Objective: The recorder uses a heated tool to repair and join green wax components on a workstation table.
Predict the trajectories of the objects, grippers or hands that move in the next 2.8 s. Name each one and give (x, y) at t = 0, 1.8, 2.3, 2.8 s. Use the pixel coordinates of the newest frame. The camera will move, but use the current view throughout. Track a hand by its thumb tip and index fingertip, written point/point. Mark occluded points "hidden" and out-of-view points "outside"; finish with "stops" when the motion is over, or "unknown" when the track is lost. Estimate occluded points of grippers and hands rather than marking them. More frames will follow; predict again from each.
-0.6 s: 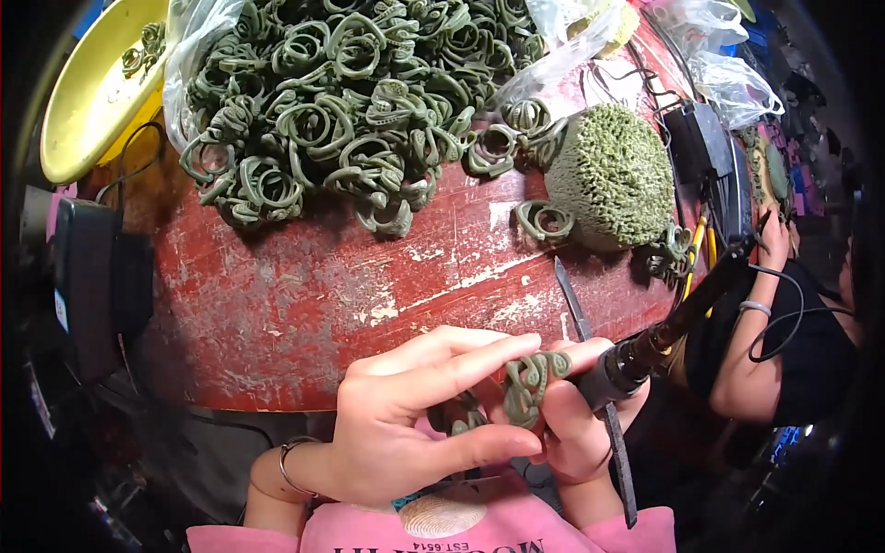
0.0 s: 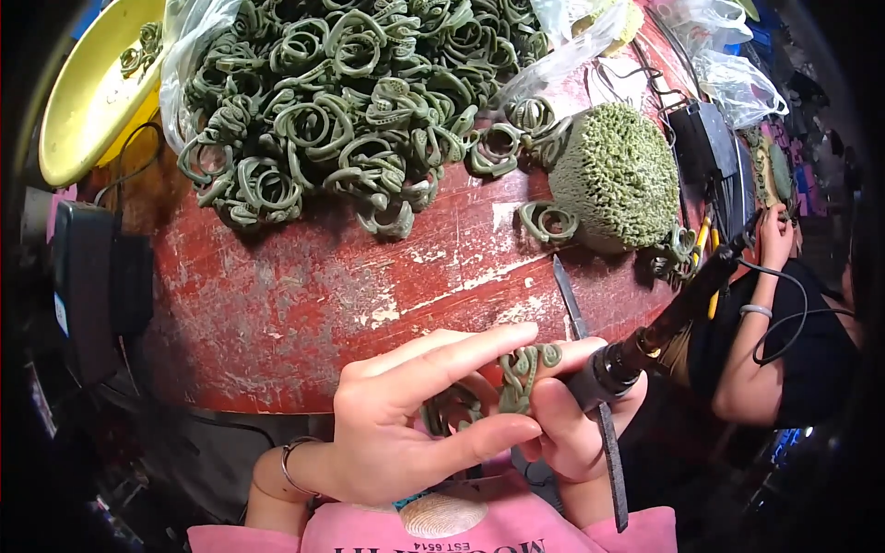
green wax ring piece with swirls: (521, 379) (470, 334) stops
black soldering iron: (619, 364) hidden (579, 369) (583, 373)
left hand: (529, 429)/(526, 322) (493, 376)/(451, 287) stops

